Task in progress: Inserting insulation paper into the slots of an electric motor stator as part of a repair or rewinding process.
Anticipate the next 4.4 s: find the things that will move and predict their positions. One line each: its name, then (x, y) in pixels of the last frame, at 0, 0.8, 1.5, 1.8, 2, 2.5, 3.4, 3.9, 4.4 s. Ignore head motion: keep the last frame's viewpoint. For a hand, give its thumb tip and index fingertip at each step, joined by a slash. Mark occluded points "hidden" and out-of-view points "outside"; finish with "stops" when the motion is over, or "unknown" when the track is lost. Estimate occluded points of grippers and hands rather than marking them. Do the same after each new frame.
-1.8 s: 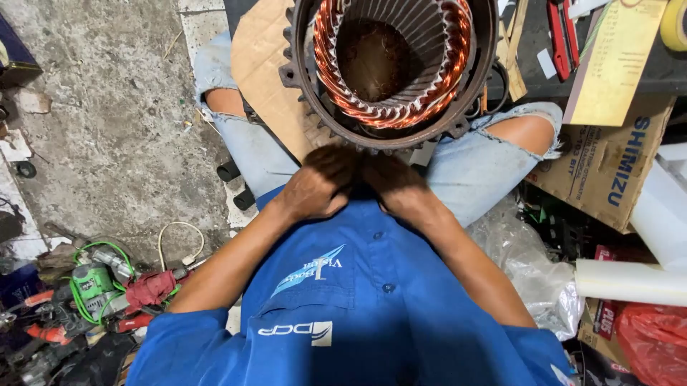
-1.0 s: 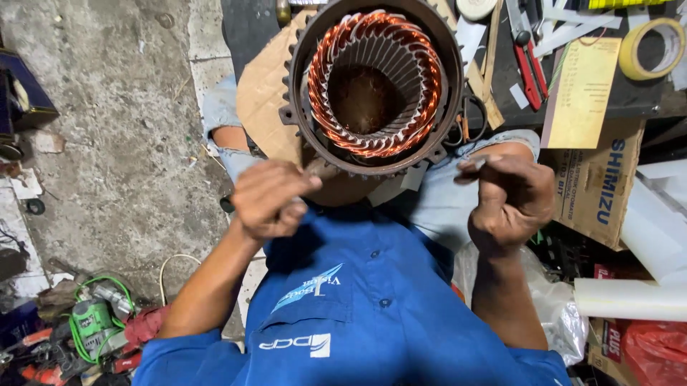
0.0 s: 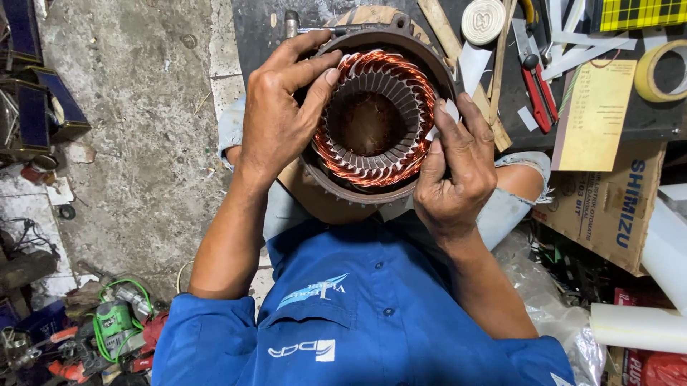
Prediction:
motor stator with copper windings: (372, 114) (372, 119) (380, 115) (378, 125) (377, 124) (379, 128) (371, 122) stops
small white insulation paper piece: (444, 118) (444, 121) (479, 114) (476, 119) (474, 106) (457, 52) (434, 70) (401, 89) (398, 91)
left hand: (335, 75)/(340, 55) (332, 83)/(339, 59) (328, 60)/(346, 31) (321, 75)/(337, 42) (313, 88)/(325, 49) (300, 135)/(289, 100) (370, 59)/(375, 58) (373, 60)/(373, 58) (380, 65)/(378, 58)
right hand: (438, 145)/(439, 108) (437, 146)/(439, 112) (463, 147)/(491, 98) (477, 149)/(484, 98) (476, 132)/(484, 85) (457, 67)/(461, 25) (441, 78)/(437, 60) (409, 85)/(402, 84) (412, 89)/(403, 85)

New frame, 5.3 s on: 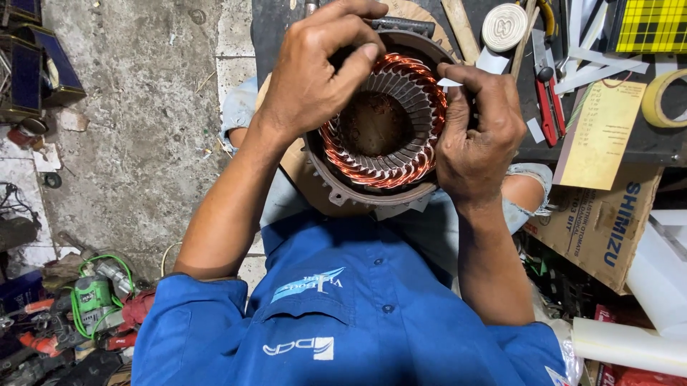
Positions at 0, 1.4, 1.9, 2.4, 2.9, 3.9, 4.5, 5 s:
small white insulation paper piece: (450, 83) (432, 81) (430, 79) (425, 81) hidden hidden hidden hidden
left hand: (369, 50)/(375, 54) (400, 65)/(378, 50) (407, 61)/(377, 50) (402, 67)/(381, 54) (407, 75)/(419, 65) (422, 78)/(424, 73) stops
right hand: (454, 85)/(448, 71) (450, 82)/(453, 69) (445, 81)/(446, 74) (446, 91)/(439, 75) (457, 91)/(454, 72) (438, 113)/(440, 88) (444, 122)/(444, 94) (450, 118)/(453, 94)

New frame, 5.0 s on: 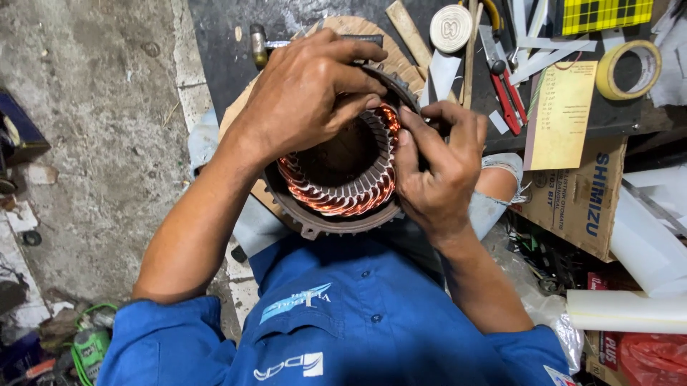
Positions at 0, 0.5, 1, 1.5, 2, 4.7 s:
motor stator with copper windings: (341, 147) (343, 145) (344, 146) (342, 150) (340, 151) (332, 167)
left hand: (372, 97)/(371, 90) (354, 87)/(364, 82) (366, 94)/(366, 88) (374, 99)/(370, 91) (373, 99)/(369, 92) unknown
right hand: (404, 134)/(402, 110) (404, 135)/(400, 110) (414, 136)/(405, 110) (398, 135)/(387, 105) (393, 135)/(381, 104) (401, 133)/(390, 110)

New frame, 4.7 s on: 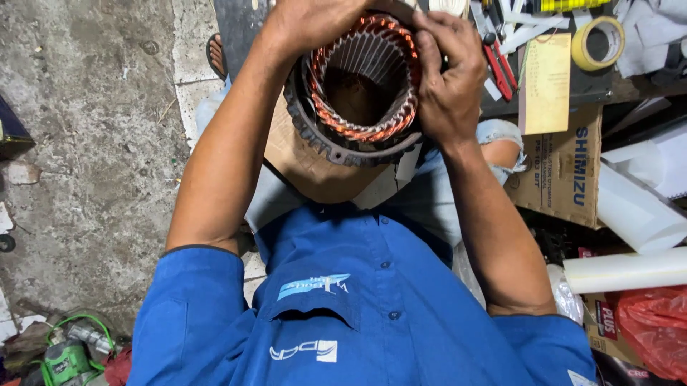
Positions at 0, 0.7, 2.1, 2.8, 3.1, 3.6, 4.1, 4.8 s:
motor stator with copper windings: (360, 80) (360, 64) (363, 67) (370, 64) (368, 66) (369, 68) (358, 61) (358, 61)
long white insulation paper strip: (446, 16) (446, 16) (446, 16) (446, 16) (446, 16) (464, 129) outside outside
scissors with orange-wrapped handle: outside outside outside outside outside outside outside (442, 100)
right hand: (424, 33)/(411, 20) (436, 26)/(411, 23) (483, 23)/(455, 19) (435, 142)/(430, 132) (433, 142)/(427, 132) (467, 117)/(470, 107) (564, 28)/(589, 25) (448, 121)/(453, 99)

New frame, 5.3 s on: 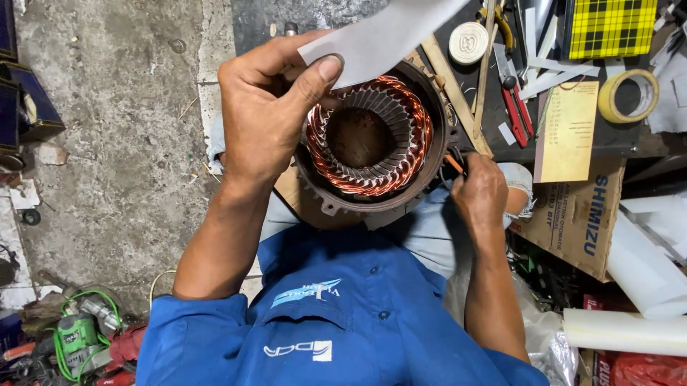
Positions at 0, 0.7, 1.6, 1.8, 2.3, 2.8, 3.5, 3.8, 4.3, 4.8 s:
long white insulation paper strip: (392, 32) (531, 44) (594, 102) (596, 46) (588, 83) (586, 85) (589, 84) (589, 82) (588, 90) (592, 104)
scissors with orange-wrapped handle: (453, 161) (501, 199) (421, 193) (426, 193) (420, 191) stops
left hand: (336, 69)/(333, 36) (351, 75)/(348, 45) (397, 114)/(395, 84) (395, 119)/(397, 92) (394, 123)/(394, 100) (393, 122)/(394, 102) (398, 121)/(391, 98) (397, 120)/(391, 97) (398, 121)/(393, 103) (400, 121)/(398, 115)
right hand: (472, 177)/(467, 167) (459, 227)/(469, 206) (392, 225)/(402, 216) (399, 224)/(404, 220) (402, 228)/(405, 225) (406, 229)/(403, 226) (398, 215)/(400, 217) (395, 216)/(401, 219) (398, 213)/(410, 227) (400, 214)/(407, 228)

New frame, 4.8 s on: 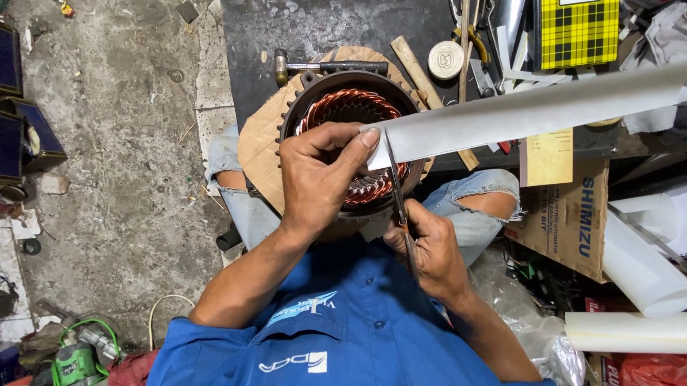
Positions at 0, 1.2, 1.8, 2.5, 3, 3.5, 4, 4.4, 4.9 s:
long white insulation paper strip: (531, 112) (430, 99) (430, 99) (451, 114) (455, 99) stops
scissors with orange-wrapped handle: (398, 199) (466, 183) (460, 156) (477, 114) (458, 111) (446, 111) (439, 107) (443, 112) (471, 119)
small white insulation paper rectangle: hidden (340, 120) (327, 127) (337, 124) (340, 124) (339, 124) (322, 124) (317, 121) (323, 119)
left hand: (372, 136)/(371, 132) (339, 107)/(342, 106) (329, 118)/(329, 117) (337, 120)/(339, 107) (341, 120)/(340, 108) (338, 123)/(335, 108) (323, 124)/(317, 113) (315, 121)/(297, 121) (321, 118)/(312, 101)
right hand: (382, 224)/(391, 238) (445, 176)/(450, 195) (448, 155)/(452, 173) (459, 137)/(474, 133) (453, 133)/(471, 125) (451, 135)/(465, 118) (451, 131)/(457, 120) (461, 148)/(457, 129) (466, 159)/(478, 136)

